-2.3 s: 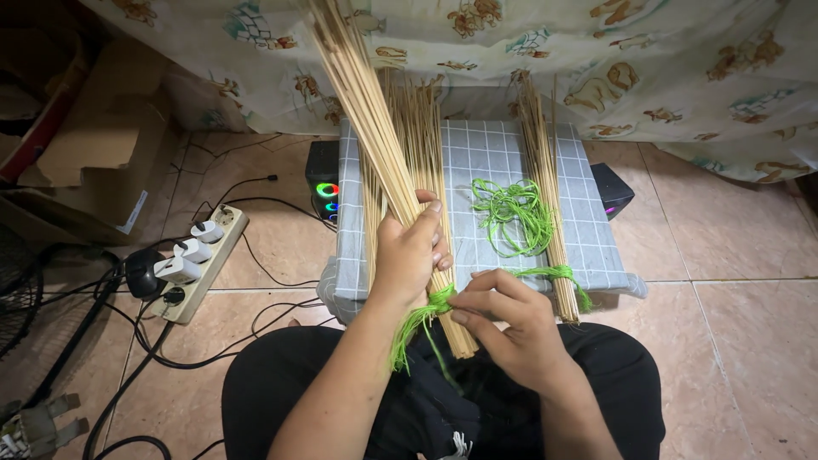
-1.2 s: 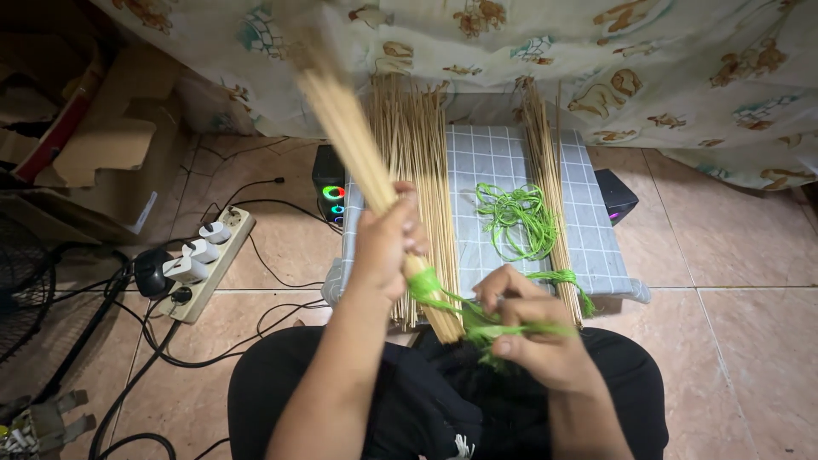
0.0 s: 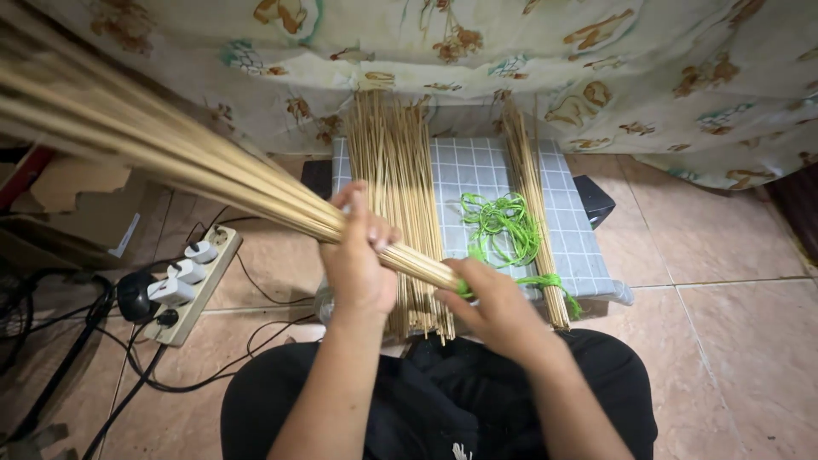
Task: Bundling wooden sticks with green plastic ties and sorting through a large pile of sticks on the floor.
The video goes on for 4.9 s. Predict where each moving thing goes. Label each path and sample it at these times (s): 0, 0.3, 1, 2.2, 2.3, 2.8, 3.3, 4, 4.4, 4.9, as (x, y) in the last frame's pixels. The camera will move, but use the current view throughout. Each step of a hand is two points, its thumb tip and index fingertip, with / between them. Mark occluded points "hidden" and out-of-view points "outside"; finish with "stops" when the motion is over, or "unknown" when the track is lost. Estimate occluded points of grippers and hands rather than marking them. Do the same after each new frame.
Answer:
bundle of wooden sticks: (243, 185) (198, 187) (471, 218) hidden hidden hidden hidden hidden hidden hidden
bundle of wooden sticks: (533, 207) (533, 207) (533, 207) (533, 207) (533, 207) (566, 209) (389, 179) (353, 161) (323, 155) (368, 154)
green plastic tie: (463, 289) (515, 255) (521, 272) hidden hidden hidden hidden hidden hidden hidden
green plastic tie: (548, 281) (548, 281) (548, 281) (548, 281) (548, 281) (571, 284) (516, 325) (429, 297) (421, 278) (439, 305)
left hand: (357, 193)/(360, 182) (300, 182)/(305, 171) (459, 240)/(421, 202) (461, 269)/(469, 250) (465, 275)/(470, 260) (474, 282)/(469, 260) (490, 281)/(502, 227) (418, 222)/(417, 208) (396, 200)/(396, 191) (427, 215)/(420, 201)
right hand: (446, 293)/(441, 264) (509, 228)/(523, 203) (458, 303)/(477, 261) (581, 264)/(584, 243) (555, 282)/(563, 253) (566, 271)/(581, 262) (505, 333)/(506, 282) (447, 307)/(441, 287) (428, 329)/(430, 332) (443, 307)/(437, 293)

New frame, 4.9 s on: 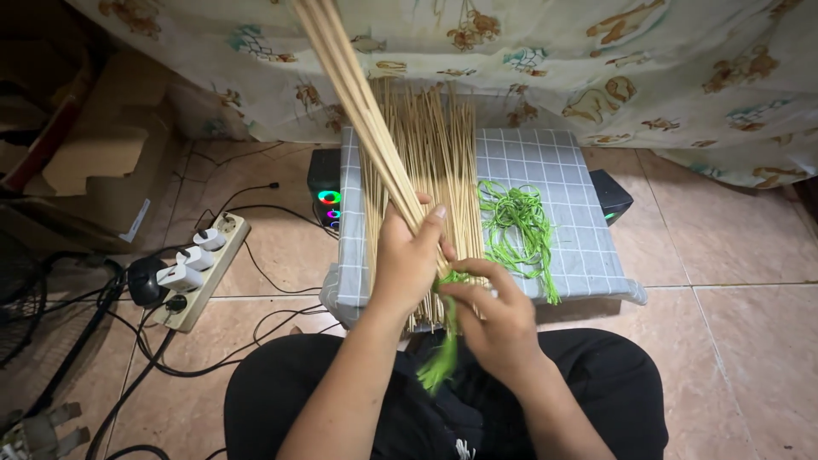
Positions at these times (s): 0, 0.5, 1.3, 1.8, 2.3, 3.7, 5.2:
bundle of wooden sticks: (380, 147) (403, 161) (325, 148) (259, 148) (247, 165) (424, 191) hidden
green plastic tie: (447, 300) (451, 310) (434, 278) (440, 271) (464, 248) (562, 163) (562, 163)
left hand: (437, 210)/(431, 196) (445, 223)/(446, 200) (401, 193)/(409, 169) (380, 185)/(379, 165) (389, 188)/(403, 184) (448, 233)/(412, 204) unknown
right hand: (451, 303)/(445, 289) (437, 344)/(466, 334) (531, 287)/(530, 284) (471, 291)/(468, 278) (492, 260)/(494, 198) (439, 305)/(456, 261) (525, 233)/(547, 217)

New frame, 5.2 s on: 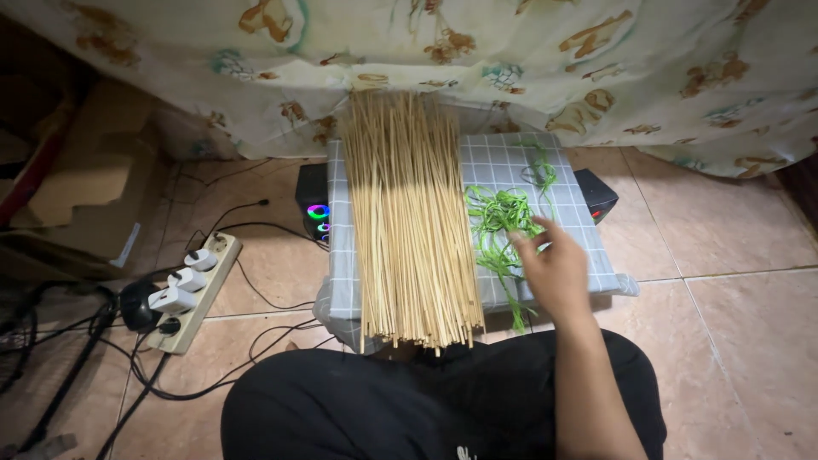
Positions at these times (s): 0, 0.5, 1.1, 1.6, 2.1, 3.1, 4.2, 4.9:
green plastic tie: (539, 170) (535, 187) (538, 249) (449, 267) (522, 241) (521, 189) (495, 183) (495, 183)
right hand: (509, 241)/(530, 223) (549, 208)/(545, 203) (563, 269)/(549, 247) (527, 332)/(521, 331) (749, 276)/(751, 273) (564, 170)/(556, 173) (456, 373)/(468, 331) (423, 371)/(447, 356)

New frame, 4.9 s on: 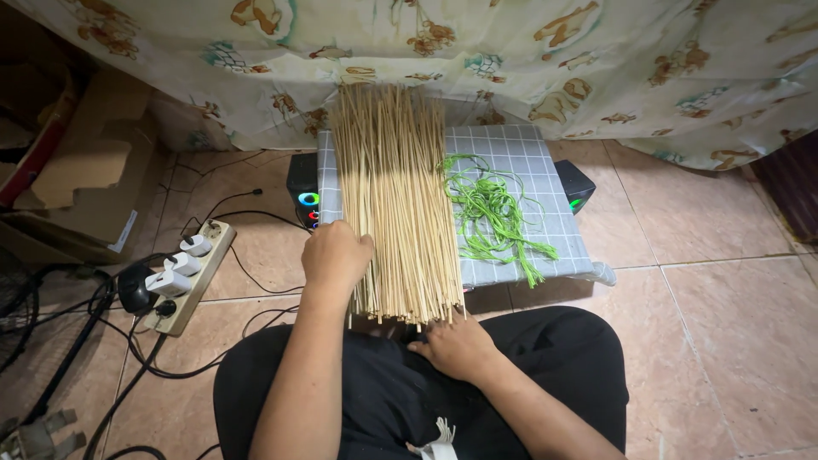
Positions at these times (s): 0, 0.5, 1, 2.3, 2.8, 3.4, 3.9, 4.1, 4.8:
handful of wooden sticks: (354, 204) (352, 205) (351, 206) (356, 198) (435, 177) (440, 178) (441, 176) (439, 178) (447, 177)
small bunch of wooden sticks: hidden hidden hidden hidden hidden (474, 180) (474, 183) (471, 184) (508, 185)
left hand: (362, 240)/(347, 250) (367, 243)/(350, 241) (359, 240)/(346, 244) (372, 216)/(380, 221) (440, 243)/(451, 248) (449, 241)/(453, 246) (448, 241)/(450, 247) (447, 246)/(437, 241) (453, 241)/(463, 249)
right hand: (413, 346)/(436, 333) (412, 352)/(429, 331) (419, 362)/(433, 337) (447, 249)/(442, 240) (449, 231)/(438, 228) (455, 229)/(456, 217) (471, 220)/(467, 215) (464, 216)/(457, 213) (484, 213)/(472, 223)

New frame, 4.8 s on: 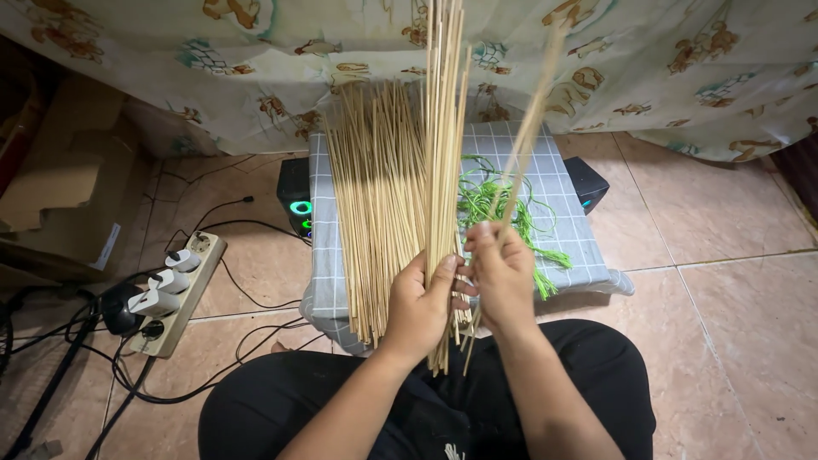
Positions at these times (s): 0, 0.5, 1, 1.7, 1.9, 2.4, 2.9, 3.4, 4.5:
small bunch of wooden sticks: (511, 192) (507, 197) (510, 193) (507, 195) (514, 192) (507, 194) (495, 195) (497, 196) (501, 198)
left hand: (451, 257)/(463, 265) (456, 260)/(467, 278) (454, 266)/(466, 278) (456, 264)/(466, 282) (454, 263)/(470, 274) (456, 267)/(467, 284) stops
right hand: (485, 224)/(472, 235) (465, 238)/(463, 243) (471, 233)/(468, 235) (468, 235)/(465, 236) (481, 231)/(474, 231) (468, 231)/(464, 226) (461, 234)/(456, 227) (469, 232)/(460, 229) (473, 227)/(467, 228)

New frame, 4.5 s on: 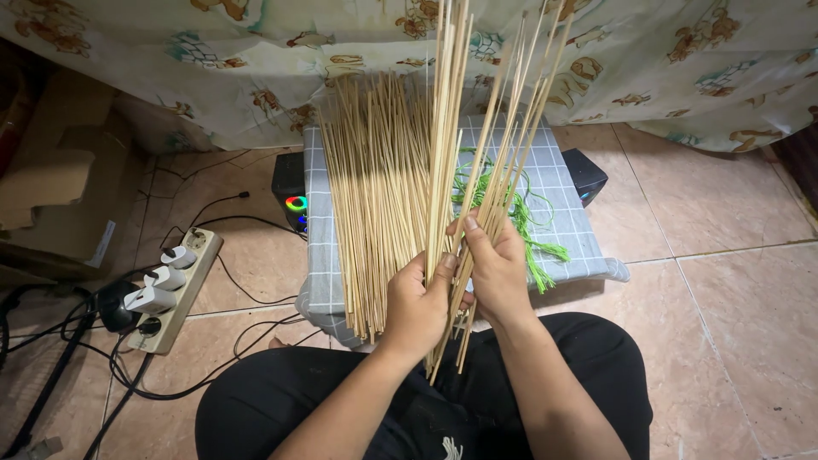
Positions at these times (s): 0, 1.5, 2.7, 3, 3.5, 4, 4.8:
handful of wooden sticks: (441, 185) (461, 184) (434, 241) (439, 234) (434, 234) (449, 196) (423, 187)
small bunch of wooden sticks: (498, 189) (607, 162) (665, 231) (645, 211) (629, 190) (610, 156) (563, 173)
left hand: (451, 258)/(462, 272) (453, 262)/(463, 274) (447, 272)/(466, 284) (457, 278)/(473, 287) (447, 278)/(464, 293) (455, 281)/(469, 285) (431, 255)/(449, 271)
right hand: (471, 220)/(464, 220) (553, 203)/(534, 207) (595, 229)/(602, 236) (563, 225)/(554, 232) (521, 225)/(503, 243) (511, 212)/(491, 222) (487, 220)/(477, 223)

